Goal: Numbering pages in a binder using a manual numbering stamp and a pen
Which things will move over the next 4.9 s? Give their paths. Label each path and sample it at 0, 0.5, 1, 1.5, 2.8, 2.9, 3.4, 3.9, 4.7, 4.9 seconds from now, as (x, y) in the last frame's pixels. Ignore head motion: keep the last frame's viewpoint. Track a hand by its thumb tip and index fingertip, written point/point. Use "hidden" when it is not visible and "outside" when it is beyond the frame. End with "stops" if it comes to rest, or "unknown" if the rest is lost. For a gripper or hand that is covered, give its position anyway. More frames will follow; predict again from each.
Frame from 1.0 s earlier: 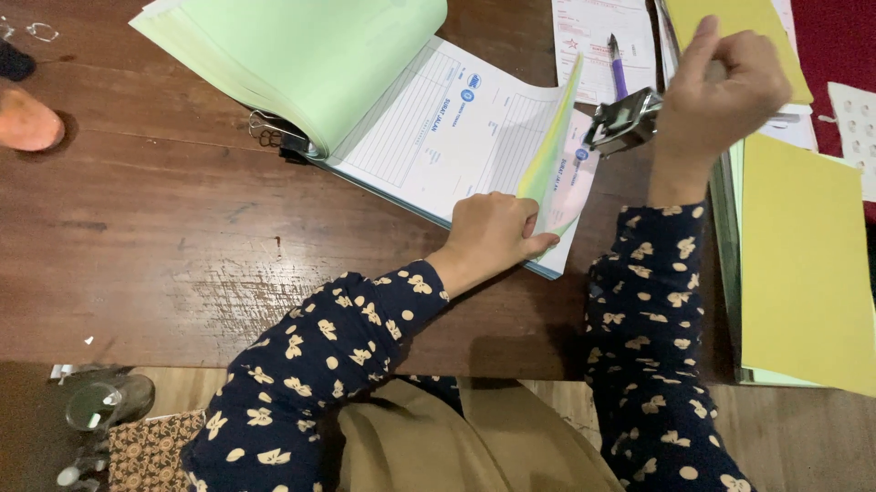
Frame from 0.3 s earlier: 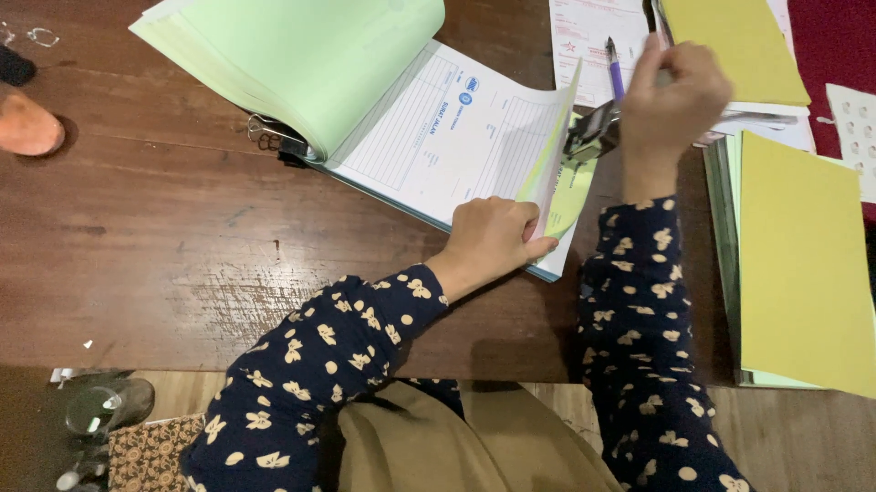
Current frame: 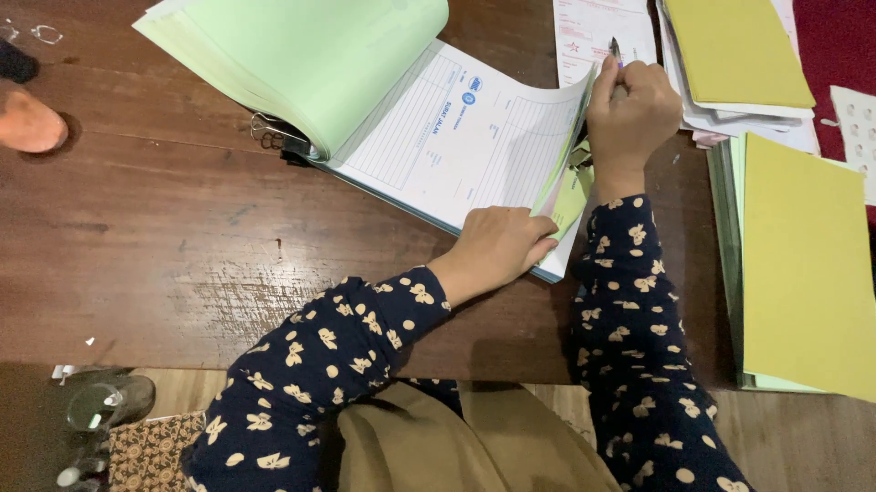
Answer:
metal numbering stamp: (583, 145) (584, 138) (587, 136) (650, 130) (589, 141) (586, 139) (602, 133) (627, 124) (626, 127) (586, 140)
set of multicolored form sheets: (463, 137) (459, 139) (462, 132) (437, 92) (327, 60) stops
set of multicolored form sheets: hidden hidden hidden (515, 184) (466, 140) stops
left hand: (555, 244)/(548, 231) (557, 249)/(521, 249) (559, 247)/(524, 248) (345, 92)/(343, 43) (564, 247)/(566, 168) (561, 245)/(558, 215) (565, 244)/(538, 216) (566, 247)/(532, 243) (570, 242)/(523, 239) (564, 232)/(517, 235)
right hand: (616, 57)/(615, 92) (626, 49)/(627, 91) (628, 51)/(623, 93) (753, 25)/(736, 83) (625, 47)/(626, 86) (621, 54)/(617, 91) (659, 39)/(651, 82) (711, 27)/(699, 80) (704, 28)/(696, 78) (633, 50)/(631, 91)

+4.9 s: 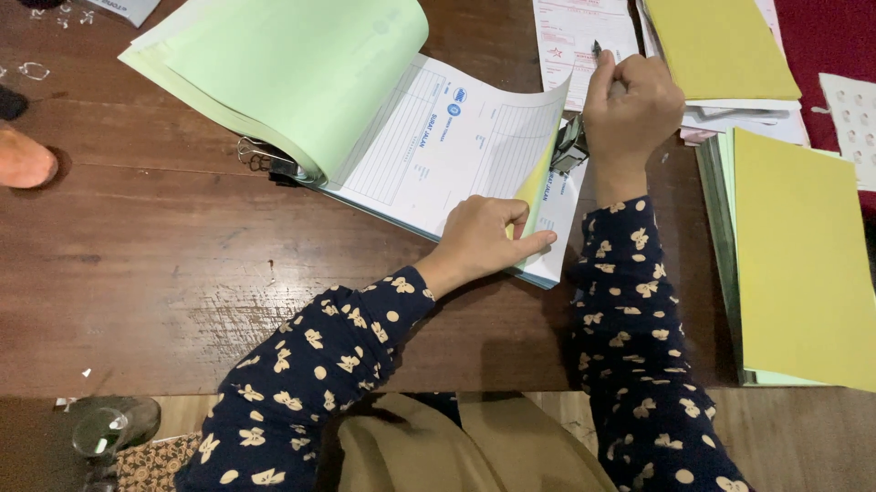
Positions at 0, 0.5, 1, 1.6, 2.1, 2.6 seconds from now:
metal numbering stamp: (572, 144) (576, 140) (593, 139) (671, 148) (678, 140) (578, 144)
set of multicolored form sheets: (450, 145) (449, 146) (450, 146) (458, 151) (457, 149) (334, 75)
left hand: (553, 237)/(507, 242) (538, 231)/(504, 242) (547, 242)/(525, 243) (556, 265)/(541, 248) (538, 254)/(518, 261) (282, 26)/outside
right hand: (612, 53)/(613, 94) (615, 52)/(619, 92) (659, 47)/(656, 96) (758, 63)/(745, 103) (784, 46)/(772, 98) (625, 44)/(634, 94)

